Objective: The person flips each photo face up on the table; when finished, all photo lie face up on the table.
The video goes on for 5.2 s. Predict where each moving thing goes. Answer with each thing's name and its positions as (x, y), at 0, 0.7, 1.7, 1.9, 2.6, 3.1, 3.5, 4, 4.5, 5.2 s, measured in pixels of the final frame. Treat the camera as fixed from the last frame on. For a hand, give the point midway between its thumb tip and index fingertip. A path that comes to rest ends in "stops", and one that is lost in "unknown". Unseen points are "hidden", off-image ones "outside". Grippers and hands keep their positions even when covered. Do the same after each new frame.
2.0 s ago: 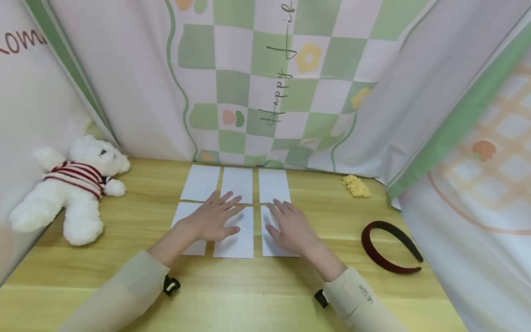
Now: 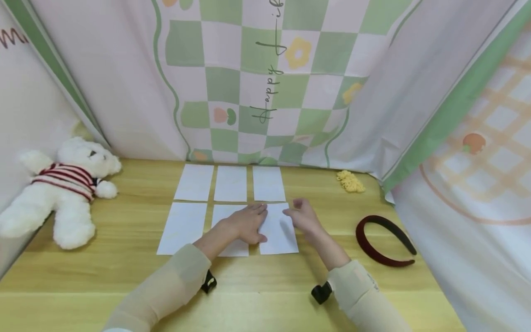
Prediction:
right hand: (300, 206) (296, 211) (287, 225) (285, 226) (282, 238) (284, 239) (284, 239) (282, 236) (276, 224) (261, 221)

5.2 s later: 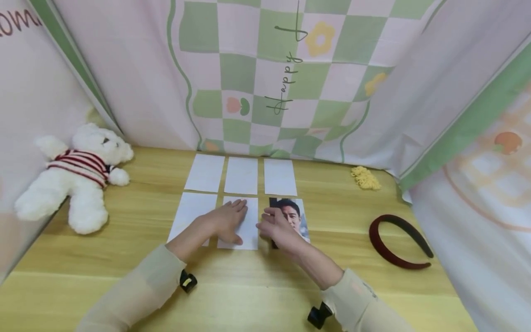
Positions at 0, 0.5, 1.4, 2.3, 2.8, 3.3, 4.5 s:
sunset photo: (239, 222) (239, 222) (239, 222) (242, 223) (248, 221) (250, 220) (243, 222)
right hand: (272, 216) (272, 217) (273, 216) (263, 225) (264, 221) (259, 223) (253, 241)

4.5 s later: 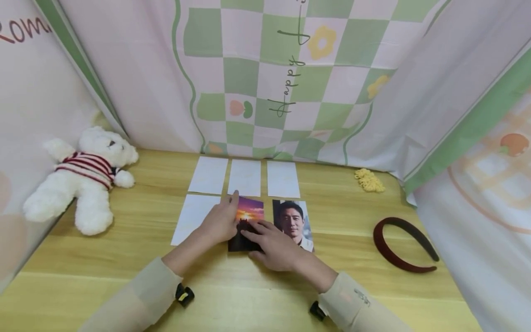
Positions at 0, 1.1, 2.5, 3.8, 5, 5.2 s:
left hand: (248, 206) (253, 225) (212, 223) (208, 223) (217, 197) (217, 195)
right hand: (256, 243) (255, 242) (223, 230) (227, 216) (208, 232) (204, 228)

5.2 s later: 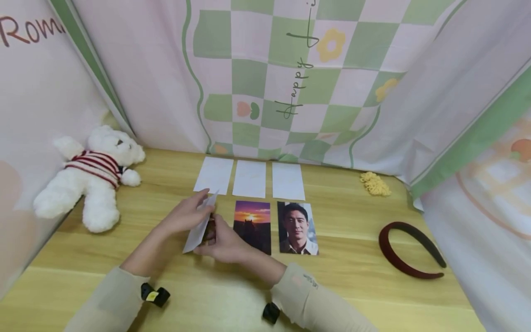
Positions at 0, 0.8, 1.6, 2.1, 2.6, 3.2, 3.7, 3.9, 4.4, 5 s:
left hand: (222, 195) (208, 200) (204, 210) (206, 221) (202, 218) (212, 204) (270, 190) (287, 191) (293, 188) (294, 192)
right hand: (210, 229) (211, 233) (210, 243) (209, 244) (209, 243) (239, 210) (308, 183) (313, 187) stops

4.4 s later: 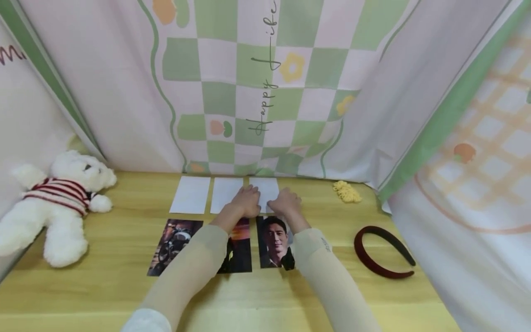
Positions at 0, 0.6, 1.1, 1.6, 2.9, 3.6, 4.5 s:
left hand: (270, 200) (271, 204) (271, 204) (273, 202) (275, 185) (271, 199) (238, 195)
right hand: (288, 199) (290, 196) (283, 200) (281, 199) (278, 200) (280, 204) (252, 192)

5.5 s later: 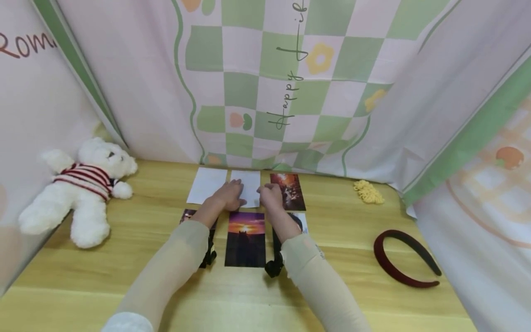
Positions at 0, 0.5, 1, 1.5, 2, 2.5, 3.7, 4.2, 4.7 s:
left hand: (256, 191) (256, 192) (261, 187) (264, 178) (259, 169) (254, 173) (250, 198) (252, 189) (225, 179)
right hand: (272, 187) (266, 192) (266, 194) (263, 188) (257, 192) (254, 192) (261, 208) (260, 201) (241, 193)

